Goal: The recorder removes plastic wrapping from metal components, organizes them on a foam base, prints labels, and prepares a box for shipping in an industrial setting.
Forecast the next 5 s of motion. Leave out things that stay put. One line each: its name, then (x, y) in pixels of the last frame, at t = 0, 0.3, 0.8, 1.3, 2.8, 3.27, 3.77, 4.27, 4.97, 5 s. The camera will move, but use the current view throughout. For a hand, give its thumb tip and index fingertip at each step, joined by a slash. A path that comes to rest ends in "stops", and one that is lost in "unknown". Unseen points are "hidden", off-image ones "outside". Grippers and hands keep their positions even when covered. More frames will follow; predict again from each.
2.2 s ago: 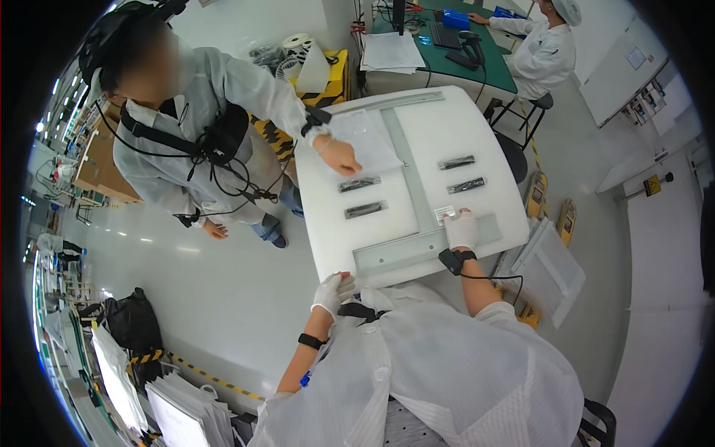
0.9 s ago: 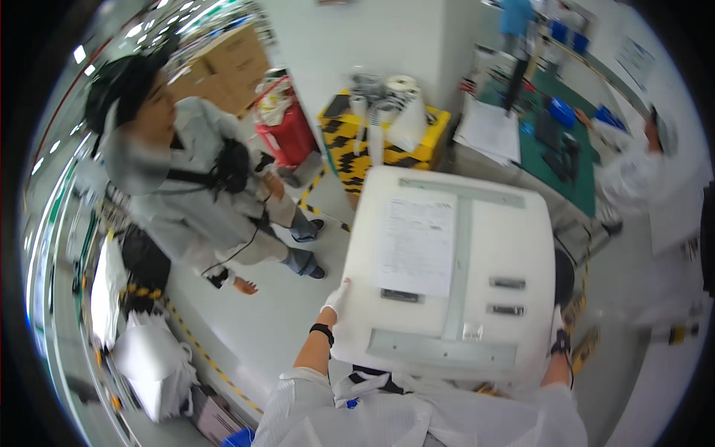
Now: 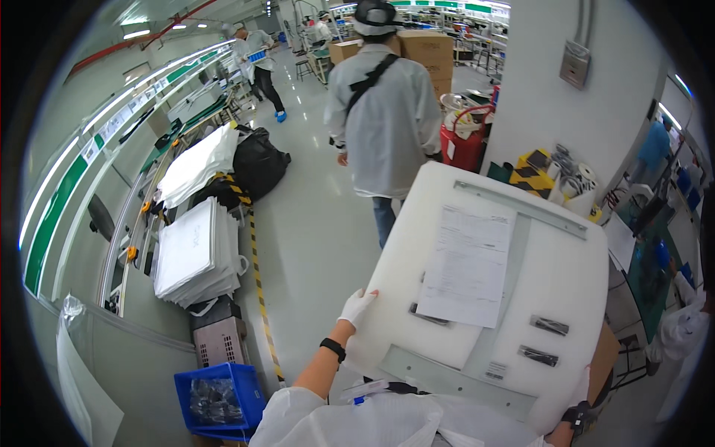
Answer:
white foam tray with metal bracket and parts: (492, 291) (411, 257) (313, 186) (294, 143) (309, 66) (309, 55) (331, 39) (349, 40) stops
printed paper sheet: (466, 266) (383, 246) (288, 196) (269, 157) (293, 72) (292, 61) (330, 41) (354, 39) stops
left hand: (375, 292)/(368, 292) (304, 281)/(304, 285) (239, 245)/(245, 251) (232, 195)/(239, 200) (270, 89)/(275, 92) (273, 71)/(274, 74) (303, 42)/(307, 42) (331, 36)/(335, 37) (331, 43)/(334, 42) (331, 43)/(335, 42)
right hand: (588, 357)/(573, 353) (545, 289)/(531, 288) (418, 165)/(414, 177) (366, 126)/(368, 128) (339, 60)/(343, 64) (336, 45)/(339, 48) (359, 42)/(360, 45) (371, 46)/(372, 48) (355, 45)/(361, 46) (354, 46)/(360, 47)

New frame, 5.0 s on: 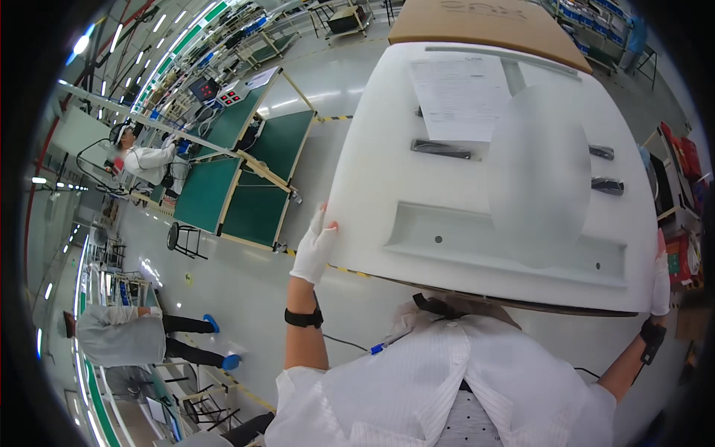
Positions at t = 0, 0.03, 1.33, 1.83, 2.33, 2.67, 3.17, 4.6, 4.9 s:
white foam tray with metal bracket and parts: (497, 168) (493, 168) (627, 195) (613, 161) (589, 135) (584, 119) (541, 126) (534, 161) (533, 169)
left hand: (333, 221)/(326, 195) (333, 220)/(326, 192) (627, 307)/(640, 265) (635, 274)/(633, 235) (642, 256)/(630, 244) (621, 217)/(607, 195) (621, 224)/(602, 197) (616, 188)/(610, 191) (624, 235)/(622, 245)
right hand: (659, 253)/(654, 234) (657, 256)/(654, 237) (632, 275)/(633, 240) (643, 246)/(639, 229) (595, 47)/(593, 19) (586, 99)/(567, 65) (609, 126)/(599, 117) (388, 74)/(387, 75) (415, 66)/(401, 61)

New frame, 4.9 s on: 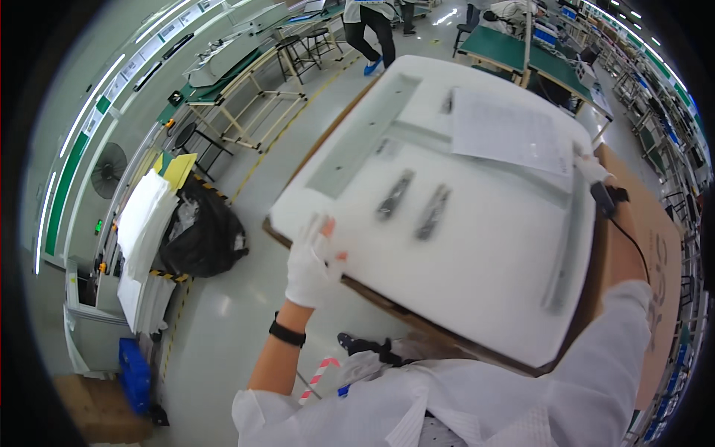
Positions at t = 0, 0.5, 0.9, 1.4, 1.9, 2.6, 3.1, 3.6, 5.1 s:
white foam tray with metal bracket and parts: (452, 196) (417, 179) (443, 179) (450, 160) (440, 102) (468, 210) (482, 88) (506, 112) (575, 141)
printed paper sheet: (508, 132) (508, 132) (508, 132) (508, 132) (517, 128) (514, 150) stops
left hand: (346, 259)/(336, 222) (304, 248)/(299, 215) (248, 181)/(254, 167) (307, 127)/(315, 131) (372, 82)/(380, 86) (465, 82)/(467, 89) (500, 90)/(511, 91) (526, 107)/(536, 114) (570, 136)/(574, 141)
right hand: (576, 157)/(584, 154) (495, 223)/(523, 199) (496, 199)/(522, 186) (478, 216)/(493, 229) (463, 100)/(493, 97) (354, 193)/(358, 199) (469, 83)/(485, 85) (473, 87)/(485, 97) (601, 149)/(607, 172)

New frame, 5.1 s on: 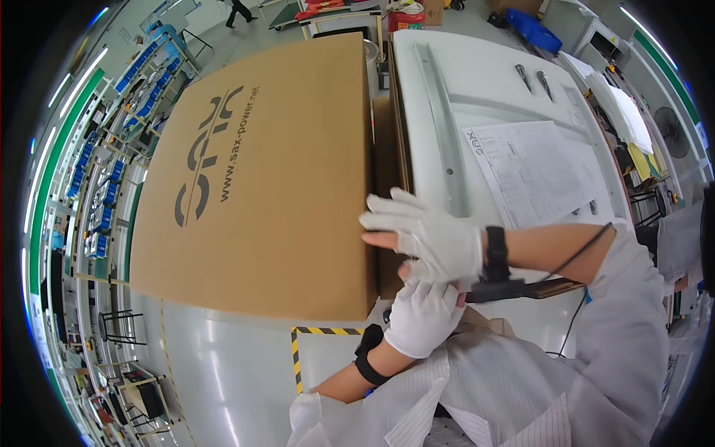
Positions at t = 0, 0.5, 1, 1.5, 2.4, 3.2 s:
white foam tray with metal bracket and parts: (508, 151) (485, 144) (516, 173) (510, 160) (572, 174) (613, 176)
left hand: (456, 297)/(451, 281) (460, 298)/(448, 295) (428, 272)/(433, 242) (450, 261)/(453, 238) (452, 251)/(453, 195) (602, 263)/(601, 224)
right hand: (399, 281)/(375, 236) (382, 267)/(355, 230) (412, 283)/(391, 248) (418, 294)/(394, 264) (608, 257)/(609, 217) (629, 244)/(631, 216)

